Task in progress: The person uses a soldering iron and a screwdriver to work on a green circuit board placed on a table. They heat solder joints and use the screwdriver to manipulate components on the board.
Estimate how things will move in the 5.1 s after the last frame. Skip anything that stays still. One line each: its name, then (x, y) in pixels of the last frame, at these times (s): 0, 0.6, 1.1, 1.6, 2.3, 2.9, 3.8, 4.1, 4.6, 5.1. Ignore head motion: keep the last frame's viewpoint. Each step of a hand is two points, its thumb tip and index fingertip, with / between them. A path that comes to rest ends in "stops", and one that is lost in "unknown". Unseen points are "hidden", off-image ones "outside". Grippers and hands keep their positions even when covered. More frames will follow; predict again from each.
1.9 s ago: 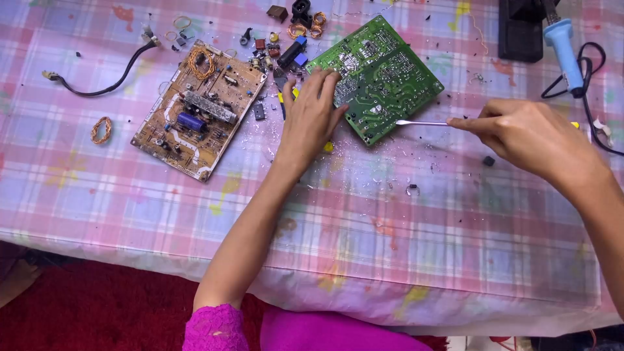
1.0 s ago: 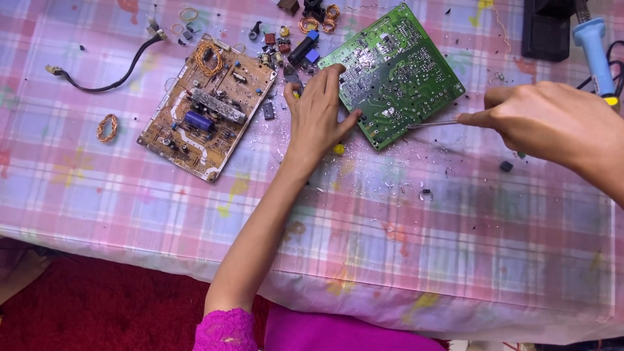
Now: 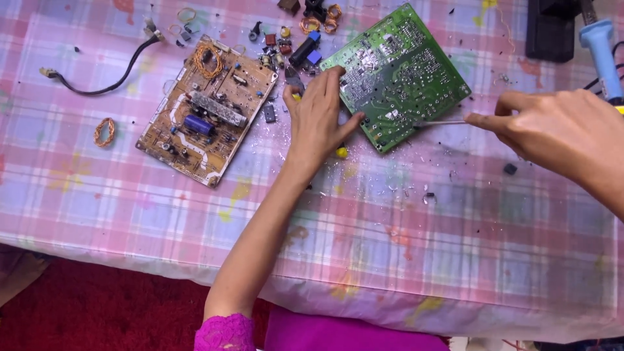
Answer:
green circuit board: (395, 78) (394, 82) (398, 81) (396, 80) (400, 83) (410, 97) (425, 130) (429, 133) (414, 163) (418, 165)
yellow-handled flat screwdriver: (512, 117) (510, 133) (511, 124) (508, 140) (516, 136) (548, 139) (533, 142) (538, 129) (544, 183) (538, 134)
left hand: (366, 117)/(340, 70) (366, 116)/(342, 72) (365, 116)/(346, 66) (365, 116)/(348, 75) (367, 115)/(345, 72) (375, 97)/(356, 69) (382, 113)/(351, 112) (363, 111)/(350, 95) (386, 116)/(376, 103) (424, 175)/(408, 162)
right hand: (509, 126)/(471, 113) (526, 145)/(465, 127) (503, 143)/(466, 115) (512, 146)/(468, 126) (501, 147)/(477, 128) (537, 136)/(525, 119) (524, 139)/(511, 120) (526, 129)/(517, 110) (532, 193)/(515, 173) (519, 146)/(486, 120)

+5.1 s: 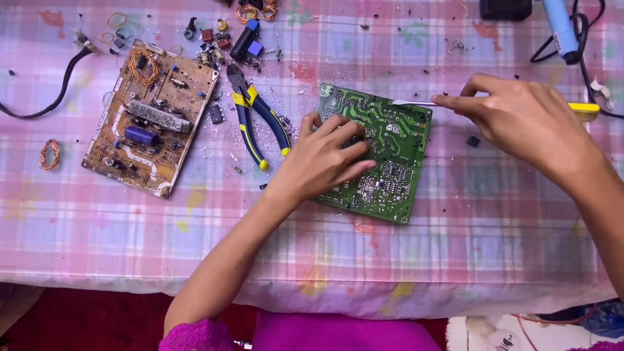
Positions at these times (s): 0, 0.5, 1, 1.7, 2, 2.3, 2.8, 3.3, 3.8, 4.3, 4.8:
green circuit board: (368, 153) (366, 154) (364, 155) (365, 153) (364, 154) (364, 153) (365, 152) (362, 153) (357, 134) (351, 143) (350, 138)
yellow-handled flat screwdriver: (489, 105) (492, 82) (495, 81) (499, 96) (499, 85) (497, 89) (492, 81) (493, 69) (458, 79) (372, 133) (309, 98)
left hand: (374, 163)/(358, 151) (323, 115)/(311, 76) (319, 104)/(320, 96) (302, 114)/(321, 91) (306, 108)/(323, 88) (309, 108)/(322, 87) (302, 116)/(323, 87) (297, 116)/(321, 90) (327, 92)/(292, 56) (386, 168)/(400, 159) (309, 101)/(277, 88)
right hand: (473, 121)/(437, 96) (495, 84)/(431, 84) (490, 83)/(428, 89) (485, 96)/(434, 97) (485, 90)/(431, 91) (482, 90)/(435, 104) (472, 82)/(436, 95) (475, 80)/(430, 86) (457, 80)/(461, 27) (391, 107)/(369, 99) (411, 138)/(443, 76)

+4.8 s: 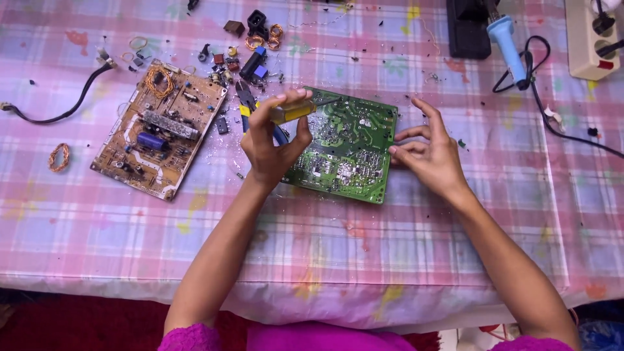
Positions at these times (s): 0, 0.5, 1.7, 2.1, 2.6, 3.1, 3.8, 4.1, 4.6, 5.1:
green circuit board: (343, 144) (352, 133) stops
blue-handled soldering iron: (502, 33) (502, 33) (425, 106) (426, 106) (416, 114) (422, 109) (398, 129) (400, 128) (415, 116) (422, 113)
left hand: (309, 111)/(285, 97) (303, 108)/(283, 87) (305, 111)/(290, 107) stops
right hand: (395, 151)/(420, 99) (491, 45)/(520, 35) (444, 108)/(445, 105) (445, 109)/(448, 104) (430, 121)/(428, 115) (443, 111)/(442, 110) (411, 143)/(413, 134) (412, 141)/(416, 131) (436, 122)/(433, 118) (444, 118)/(442, 115)

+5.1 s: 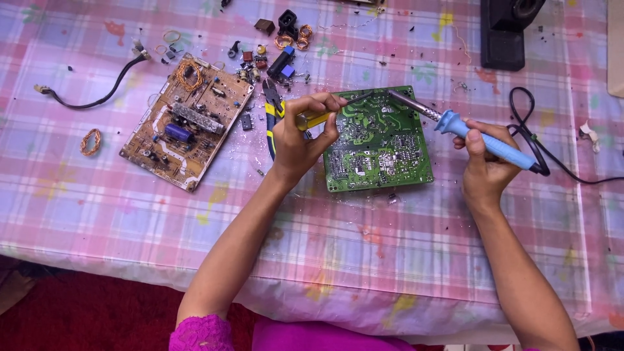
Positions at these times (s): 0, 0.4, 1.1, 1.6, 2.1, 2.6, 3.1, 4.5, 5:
yellow-handled flat screwdriver: (337, 108) (339, 111) (336, 111) (336, 110) (336, 109) (336, 109) (338, 107) (365, 116) (429, 157)
blue-handled soldering iron: (453, 124) (447, 124) (444, 124) (440, 131) (437, 132) (437, 129) (513, 101) (542, 47) (542, 47)
left hand: (336, 114)/(321, 110) (337, 118)/(324, 116) (335, 116)/(321, 112) (335, 115)/(321, 110) (334, 115)/(321, 110) (335, 115)/(320, 110) (335, 115)/(322, 112) (339, 124)/(335, 120) (378, 150)/(370, 115)
right hand: (473, 129)/(470, 126) (463, 130)/(462, 125) (462, 130)/(459, 125) (452, 139)/(453, 131) (451, 139)/(450, 133) (450, 137)/(450, 128) (531, 112)/(534, 109) (448, 119)/(435, 116) (435, 145)/(416, 143)

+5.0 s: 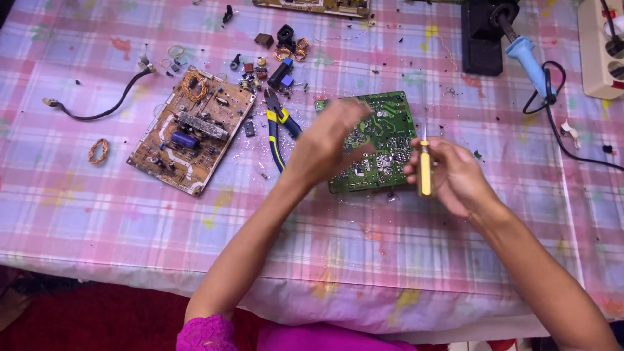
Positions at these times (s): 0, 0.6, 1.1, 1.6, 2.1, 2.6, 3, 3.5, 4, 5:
green circuit board: (368, 142) (388, 153) (387, 150) (385, 147) (384, 144) (380, 141) (378, 141) (379, 140) stops
yellow-handled flat screwdriver: (425, 156) (427, 159) (407, 154) (413, 144) (405, 136) (405, 120) (401, 127) (401, 133) (394, 134) (392, 150)
left hand: (378, 148)/(371, 116) (334, 126)/(330, 126) (354, 182)/(345, 190) (358, 184)/(349, 193) (352, 182)/(356, 186) (355, 186)/(354, 191) (354, 183)/(353, 190) (355, 183)/(353, 190) (357, 184)/(356, 191) (360, 181)/(363, 185)
right hand: (430, 145)/(412, 143) (433, 177)/(425, 154) (413, 167)/(397, 146) (416, 157)/(401, 138) (409, 142)/(392, 131) (421, 122)/(387, 118) (405, 132)/(390, 120) (413, 147)/(389, 125) (411, 139)/(379, 123) (399, 163)/(380, 138)

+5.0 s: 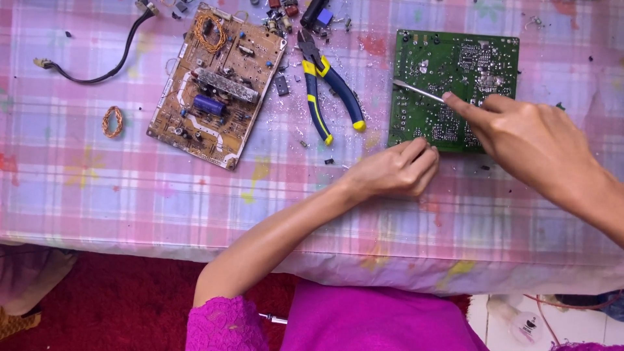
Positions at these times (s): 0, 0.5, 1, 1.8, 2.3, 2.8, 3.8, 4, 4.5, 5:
green circuit board: (453, 92) (455, 92) (459, 94) (459, 98) (459, 90) (460, 90) (443, 85) (445, 83) (445, 77) (442, 77)
yellow-handled flat screwdriver: (466, 109) (465, 110) (477, 92) (510, 27) (488, 22) (491, 25) (481, 112) (488, 107) (472, 115) (470, 107)
left hand: (428, 151)/(428, 154) (425, 151)/(435, 148) (428, 150)/(441, 146) (422, 151)/(428, 148) (415, 145)/(428, 143) (419, 148)/(429, 143) (454, 155)/(456, 148) (451, 153)/(451, 150) (449, 150)/(451, 147) (450, 147)/(450, 149)
right hand: (475, 125)/(451, 93) (472, 114)/(449, 95) (484, 107)/(459, 79) (531, 24)/(462, 35) (488, 25)/(460, 35) (487, 31)/(458, 38) (490, 125)/(442, 93) (500, 117)/(446, 92) (479, 128)/(442, 95) (460, 105)/(440, 114)

